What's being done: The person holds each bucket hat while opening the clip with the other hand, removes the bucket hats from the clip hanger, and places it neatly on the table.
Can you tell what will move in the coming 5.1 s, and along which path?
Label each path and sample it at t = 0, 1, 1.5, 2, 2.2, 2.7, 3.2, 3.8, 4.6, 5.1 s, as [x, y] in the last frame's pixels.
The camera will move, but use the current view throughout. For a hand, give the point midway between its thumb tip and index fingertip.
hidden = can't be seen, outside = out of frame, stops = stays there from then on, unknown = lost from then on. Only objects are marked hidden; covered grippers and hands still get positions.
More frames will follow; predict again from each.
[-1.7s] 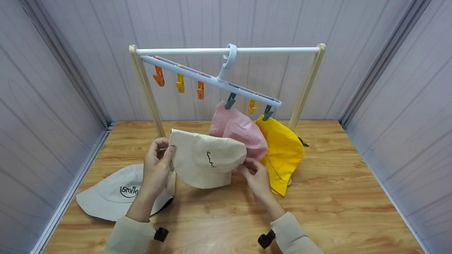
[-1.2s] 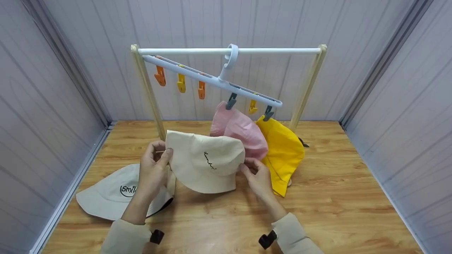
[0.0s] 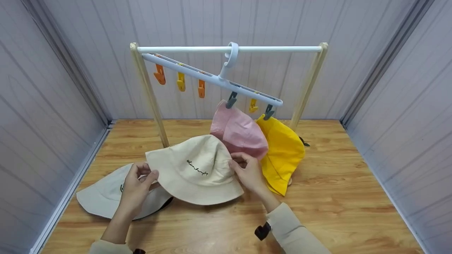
cream bucket hat with black script: [197, 170] [197, 181] [198, 184] stops
left hand: [152, 168] [155, 187] [157, 190] [159, 193] [158, 194] [158, 194] [158, 194] [158, 194] [153, 188] [163, 159]
right hand: [227, 158] [218, 158] [217, 159] [217, 160] [218, 161] [217, 161] [218, 161] [218, 162] [219, 161] [233, 140]

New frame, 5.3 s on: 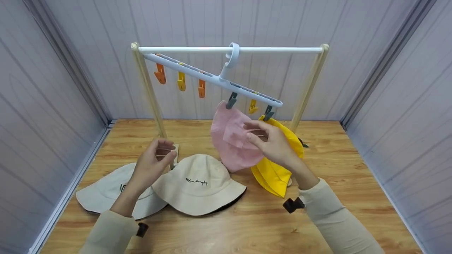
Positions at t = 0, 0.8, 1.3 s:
left hand: [173, 147] [201, 115] [213, 112]
right hand: [243, 129] [257, 118] [261, 120]

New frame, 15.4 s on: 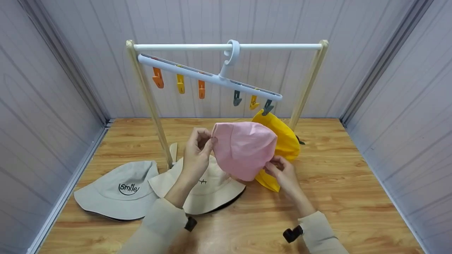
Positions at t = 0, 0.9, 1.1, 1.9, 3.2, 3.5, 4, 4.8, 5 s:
pink bucket hat: [244, 149] [247, 153] [249, 154] [261, 172] [267, 188] [267, 185] [267, 177] stops
left hand: [213, 136] [212, 139] [213, 141] [218, 163] [224, 183] [224, 183] [225, 180] [228, 188] [227, 188]
right hand: [264, 160] [272, 160] [276, 161] [290, 172] [293, 180] [292, 175] [289, 163] stops

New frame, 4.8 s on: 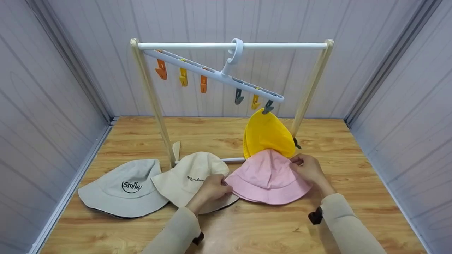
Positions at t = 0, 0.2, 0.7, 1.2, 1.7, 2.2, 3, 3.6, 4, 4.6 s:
yellow bucket hat: [268, 135] [268, 135] [268, 135] [268, 135] [268, 135] [268, 135] [268, 135] [268, 135] [268, 135] [279, 134]
left hand: [226, 187] [226, 188] [226, 188] [223, 176] [225, 164] [230, 152] [235, 136] [239, 128] [246, 120] [256, 114]
right hand: [288, 162] [288, 162] [288, 162] [298, 152] [300, 136] [299, 125] [297, 116] [292, 112] [289, 111] [287, 111]

